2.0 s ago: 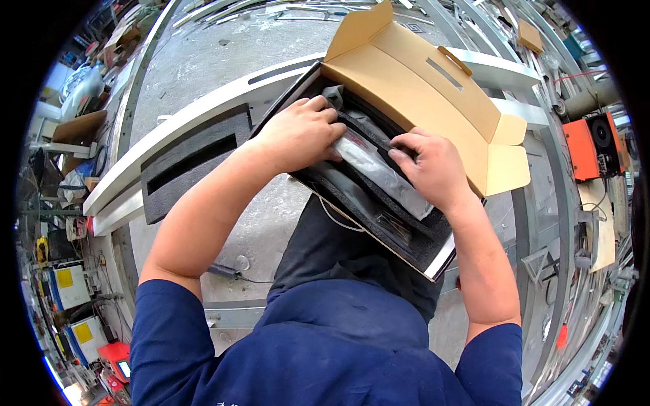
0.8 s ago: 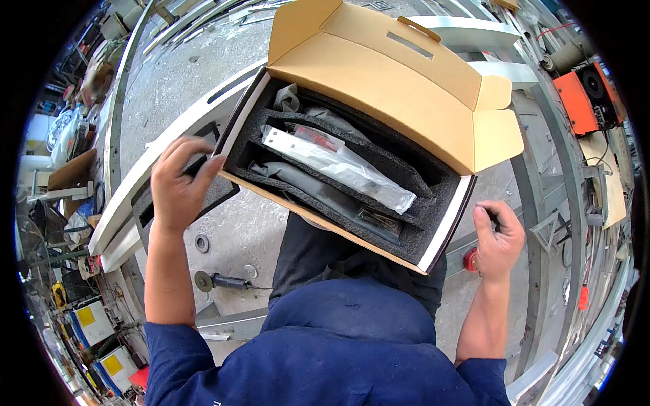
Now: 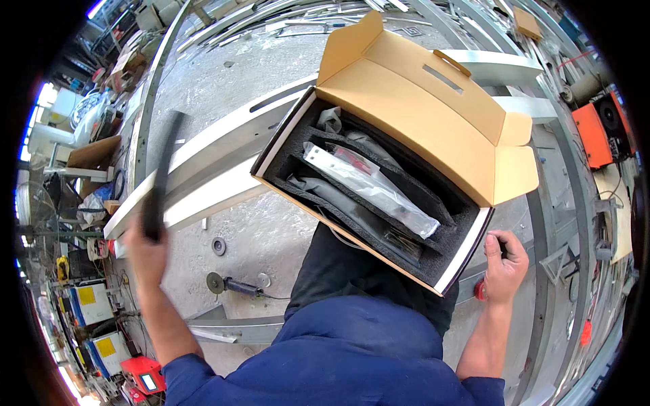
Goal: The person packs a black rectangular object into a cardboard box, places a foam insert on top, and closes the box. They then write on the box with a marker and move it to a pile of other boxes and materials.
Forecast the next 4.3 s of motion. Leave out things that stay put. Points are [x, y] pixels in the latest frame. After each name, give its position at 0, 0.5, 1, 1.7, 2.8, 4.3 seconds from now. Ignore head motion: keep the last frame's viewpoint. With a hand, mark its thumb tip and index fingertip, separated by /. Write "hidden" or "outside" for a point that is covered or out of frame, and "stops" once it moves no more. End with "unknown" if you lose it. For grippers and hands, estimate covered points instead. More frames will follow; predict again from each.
black foam insert: [162, 175] [364, 146] [371, 168] [550, 134] [376, 177] [213, 190]
left hand: [163, 231]/[146, 206] [210, 155]/[241, 134] [199, 168]/[219, 146] [234, 174]/[240, 176] [297, 164]/[272, 128] [190, 194]/[203, 177]
right hand: [488, 238]/[490, 239] [469, 253]/[484, 185] [451, 255]/[465, 201] [551, 252]/[553, 232] [465, 244]/[482, 216] [531, 171]/[506, 160]

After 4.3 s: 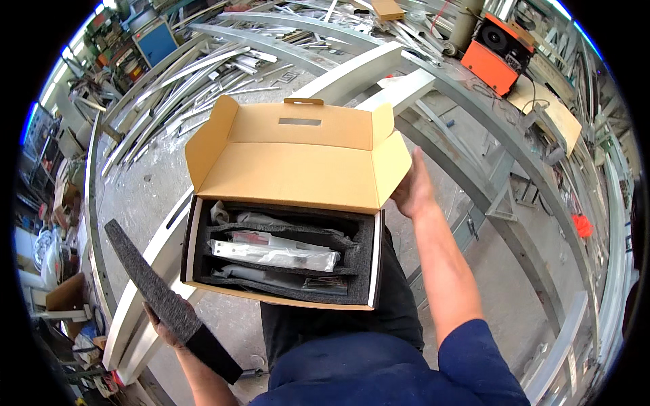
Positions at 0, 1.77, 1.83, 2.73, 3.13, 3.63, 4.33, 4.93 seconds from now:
black cardboard box with brown interior: [289, 208] [260, 254] stops
black foam insert: [168, 301] [158, 320] [162, 321] [172, 278] [220, 243] [284, 227] [299, 210] [266, 244]
left hand: [153, 310]/[157, 294] [137, 332]/[140, 309] [136, 324]/[142, 301] [133, 300]/[141, 272] [168, 277]/[188, 255] [200, 265]/[165, 256] [255, 265]/[249, 245] [199, 262]/[187, 244]
right hand: [411, 151]/[386, 157] [322, 106]/[319, 108] [358, 101]/[353, 102] [321, 233]/[324, 216] [332, 256]/[339, 196] [395, 206]/[389, 182] [425, 206]/[406, 194] [370, 216]/[373, 188]

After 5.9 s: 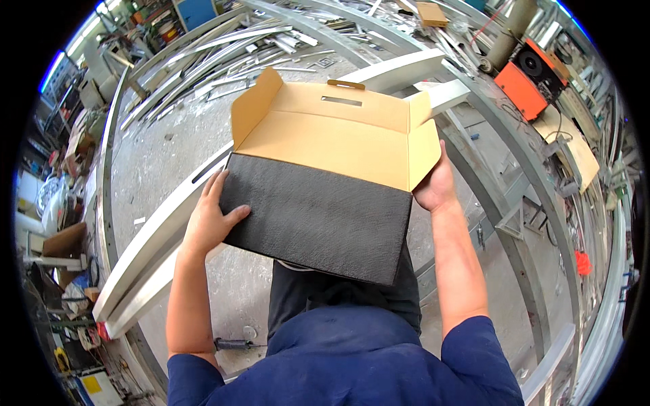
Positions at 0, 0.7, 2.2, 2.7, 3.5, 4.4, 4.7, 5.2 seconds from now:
black cardboard box with brown interior: [325, 167] [331, 173] [301, 224] [300, 244] [313, 267] [326, 245] [322, 235] [317, 234]
black foam insert: [317, 216] [303, 215] hidden hidden hidden hidden hidden hidden
left hand: [247, 211]/[224, 171] [367, 262]/[373, 220] [224, 207]/[218, 187] [176, 203]/[187, 193] [192, 226]/[217, 209] [195, 210]/[215, 180] [196, 207]/[217, 173] [181, 212]/[218, 168]
right hand: [441, 142]/[412, 135] [440, 214]/[427, 195] [418, 243]/[444, 204] [413, 265]/[417, 232] [440, 243]/[464, 208] [446, 204]/[468, 187] [427, 205]/[445, 191] [446, 156]/[461, 152]

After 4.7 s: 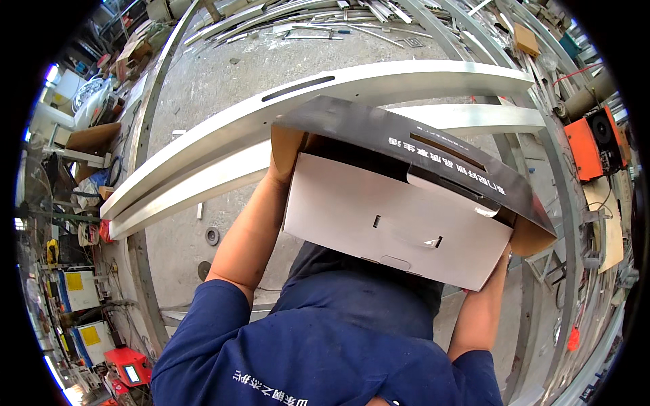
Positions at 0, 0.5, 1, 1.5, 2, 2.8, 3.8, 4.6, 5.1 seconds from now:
black cardboard box with brown interior: [401, 193] [402, 188] [427, 189] [409, 189] [444, 194] [449, 181] [435, 181] [443, 180] [441, 182]
left hand: [273, 117]/[302, 95] [262, 111]/[313, 87] [298, 119]/[294, 99] [285, 85]/[308, 77] [369, 77]/[374, 72] [273, 93]/[301, 74] [260, 99]/[300, 77] [266, 97]/[305, 76] [265, 98]/[306, 76]
right hand: [501, 206]/[519, 201] [531, 171]/[543, 173] [531, 210]/[530, 192] [489, 218]/[502, 169] [526, 225]/[506, 166] [544, 246]/[525, 197] [519, 270]/[525, 217] [566, 254]/[537, 215] [560, 259]/[537, 217]

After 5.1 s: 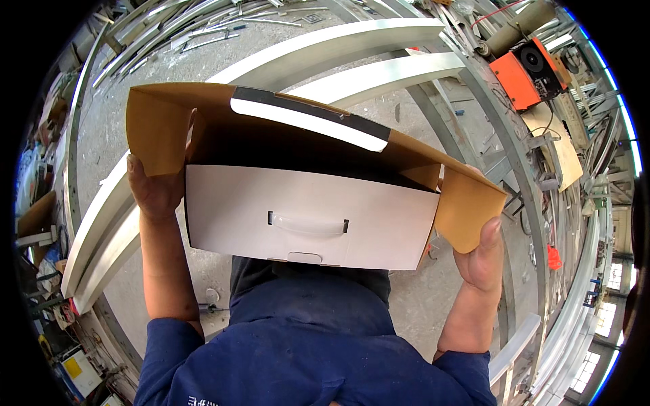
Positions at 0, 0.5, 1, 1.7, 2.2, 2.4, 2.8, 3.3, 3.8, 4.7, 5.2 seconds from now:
black cardboard box with brown interior: [310, 178] [277, 178] [268, 201] [265, 212] [312, 202] [316, 200] [313, 206] [320, 203] [362, 211] [311, 209] [297, 206]
left hand: [124, 156]/[164, 108] [138, 170]/[172, 115] [146, 211]/[167, 130] [183, 247]/[166, 167] [189, 227]/[175, 173] [194, 229]/[176, 174] [202, 240]/[175, 176] [218, 223]/[264, 124] [348, 253]/[407, 167] [289, 238]/[316, 132] [221, 221]/[199, 175]
right hand: [501, 223]/[464, 171] [507, 219]/[476, 173] [510, 219]/[476, 165] [504, 243]/[473, 171] [505, 223]/[465, 158] [498, 242]/[466, 162] [443, 268]/[462, 173] [407, 246]/[454, 158] [397, 233]/[439, 191] [432, 238]/[446, 194] [417, 233]/[447, 184]

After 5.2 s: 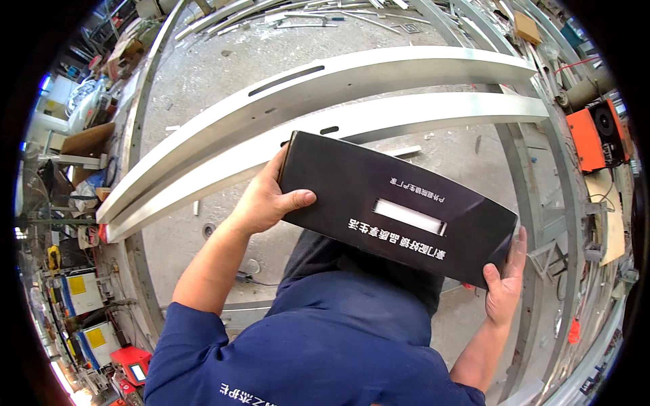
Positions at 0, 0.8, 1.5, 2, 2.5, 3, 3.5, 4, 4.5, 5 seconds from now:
black cardboard box with brown interior: [396, 208] [392, 207] [401, 200] [404, 202] stops
left hand: [319, 198]/[301, 147] [370, 233]/[386, 147] [366, 223]/[409, 156] [366, 223]/[409, 156] [360, 223]/[401, 155] [362, 221]/[406, 151] [364, 223]/[407, 148] [361, 231]/[404, 151] [358, 225]/[399, 151] [360, 222]/[402, 156]
right hand: [489, 264]/[521, 228] [421, 214]/[430, 190] [405, 282]/[417, 265] [392, 285]/[416, 250] [395, 289]/[408, 259] [415, 296]/[411, 254] [424, 299]/[423, 249] [417, 268]/[408, 260] [398, 266]/[390, 253] [396, 268]/[390, 253]

